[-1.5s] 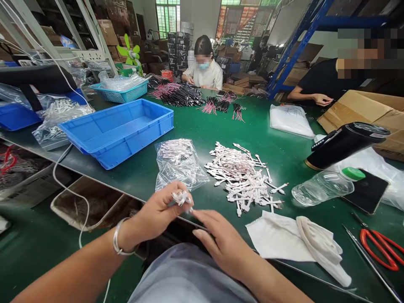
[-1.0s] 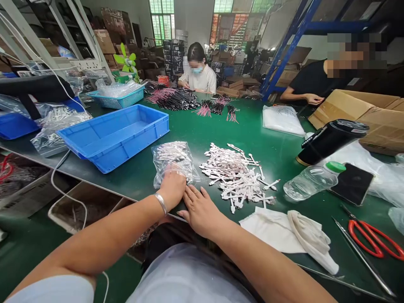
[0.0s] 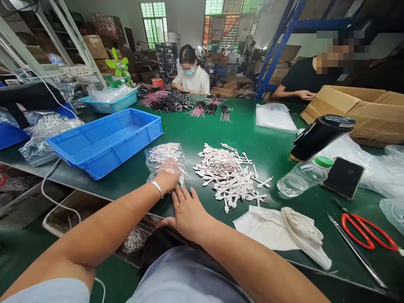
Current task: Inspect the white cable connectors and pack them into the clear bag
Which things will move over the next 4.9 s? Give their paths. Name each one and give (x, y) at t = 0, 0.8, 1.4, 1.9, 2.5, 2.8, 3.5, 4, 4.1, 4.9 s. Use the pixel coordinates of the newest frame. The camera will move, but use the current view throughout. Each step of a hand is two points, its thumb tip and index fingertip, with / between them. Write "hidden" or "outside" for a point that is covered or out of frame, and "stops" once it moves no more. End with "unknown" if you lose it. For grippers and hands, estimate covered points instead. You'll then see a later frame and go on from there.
bundle of white cable connectors: hidden hidden hidden (206, 163) (210, 186) (208, 191) (205, 188) (201, 191) (202, 192) (206, 192)
left hand: (177, 173)/(180, 168) (206, 172)/(205, 169) (205, 172)/(205, 173) (203, 166)/(207, 170) (213, 191)/(218, 192) (210, 196)/(217, 194) (213, 192)/(220, 188) (204, 180)/(205, 178) (205, 181)/(205, 179) (210, 194)/(216, 193)
right hand: (160, 219)/(172, 191) (203, 186)/(211, 169) (212, 181)/(214, 170) (214, 181)/(213, 172) (207, 191)/(205, 190) (207, 195)/(204, 186) (206, 190)/(201, 188) (202, 202)/(203, 207) (200, 203)/(202, 205) (209, 197)/(209, 200)

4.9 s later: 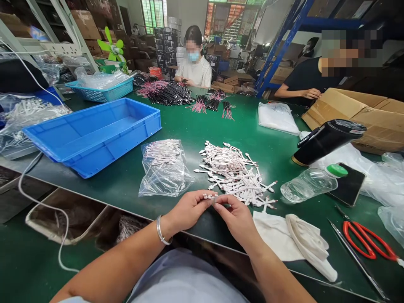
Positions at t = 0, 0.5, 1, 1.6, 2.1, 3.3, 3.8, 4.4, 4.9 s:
bundle of white cable connectors: (210, 197) (210, 198) (207, 216) (209, 215) (214, 206) (218, 200) (218, 202) (228, 214) (223, 213)
left hand: (216, 201)/(221, 199) (216, 198)/(219, 198) (213, 202)/(210, 207) (213, 203)/(213, 203) (218, 195)/(216, 195) (219, 191)/(216, 192) (220, 192)/(221, 195) (225, 219)/(243, 192) (214, 187)/(211, 181)
right hand: (214, 203)/(213, 205) (212, 206)/(206, 206) (216, 221)/(207, 226) (219, 221)/(214, 228) (225, 210)/(219, 217) (217, 210)/(219, 227) (216, 211)/(218, 226) (233, 202)/(212, 210) (218, 218)/(207, 224)

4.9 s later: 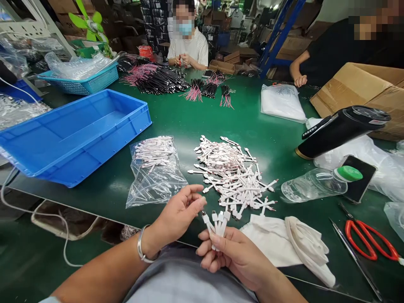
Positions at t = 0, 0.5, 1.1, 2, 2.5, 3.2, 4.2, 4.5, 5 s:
bundle of white cable connectors: (217, 227) (215, 225) (213, 228) (216, 235) (200, 232) (158, 204) (118, 281) (150, 224) hidden
left hand: (206, 200)/(204, 188) (213, 203)/(212, 197) (221, 214)/(217, 207) (218, 235)/(230, 218) (184, 236)/(188, 240) (160, 206)/(171, 193) (131, 297)/(149, 266) (130, 240)/(126, 207) (122, 193)/(130, 193)
right hand: (210, 234)/(199, 239) (209, 231)/(198, 235) (211, 231)/(204, 241) (208, 234)/(207, 255) (193, 232)/(195, 246) (167, 219)/(156, 200) (109, 301)/outside (162, 222)/(160, 231) (159, 192)/(159, 189)

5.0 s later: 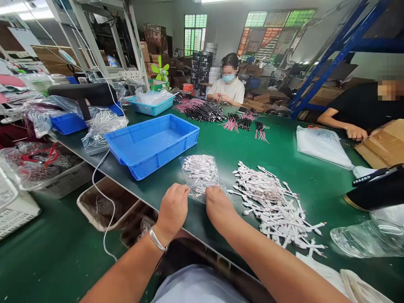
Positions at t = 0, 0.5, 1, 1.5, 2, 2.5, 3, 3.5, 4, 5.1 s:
small bunch of white cable connectors: hidden hidden hidden hidden hidden hidden (275, 199) (270, 203) (275, 203) (276, 216)
left hand: (188, 190)/(191, 192) (191, 191)/(193, 194) (190, 190)/(191, 193) (228, 209)/(232, 197) (265, 189)/(263, 183) (261, 188)/(260, 194) (285, 195)/(275, 198) (280, 199)/(266, 199) (272, 198)/(264, 196) (280, 207)/(270, 211)
right hand: (206, 200)/(205, 198) (193, 186)/(195, 179) (192, 188)/(194, 182) (279, 236)/(268, 221) (293, 240)/(287, 219) (290, 237)/(283, 220) (278, 213)/(265, 210) (273, 206)/(264, 209) (288, 204)/(279, 211) (277, 212)/(271, 225)

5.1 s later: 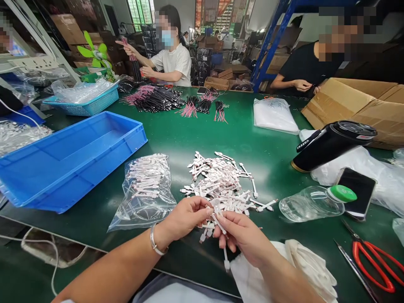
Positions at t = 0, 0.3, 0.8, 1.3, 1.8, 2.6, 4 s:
small bunch of white cable connectors: (217, 219) (214, 220) (213, 226) (210, 221) (211, 237) (217, 231) (137, 222)
clear plastic bag of connectors: (145, 190) (145, 190) (145, 190) (145, 190) (145, 190) (145, 190) (136, 192)
left hand: (217, 210)/(213, 214) (210, 197)/(208, 215) (213, 199)/(208, 211) (211, 198)/(205, 208) (224, 221)/(213, 233) (224, 232)/(219, 249) (116, 227)/(119, 216)
right hand: (217, 215)/(215, 229) (215, 217)/(216, 232) (212, 226)/(215, 244) (221, 221)/(215, 206) (216, 237)/(205, 233) (215, 217)/(217, 223) (153, 227)/(149, 225)

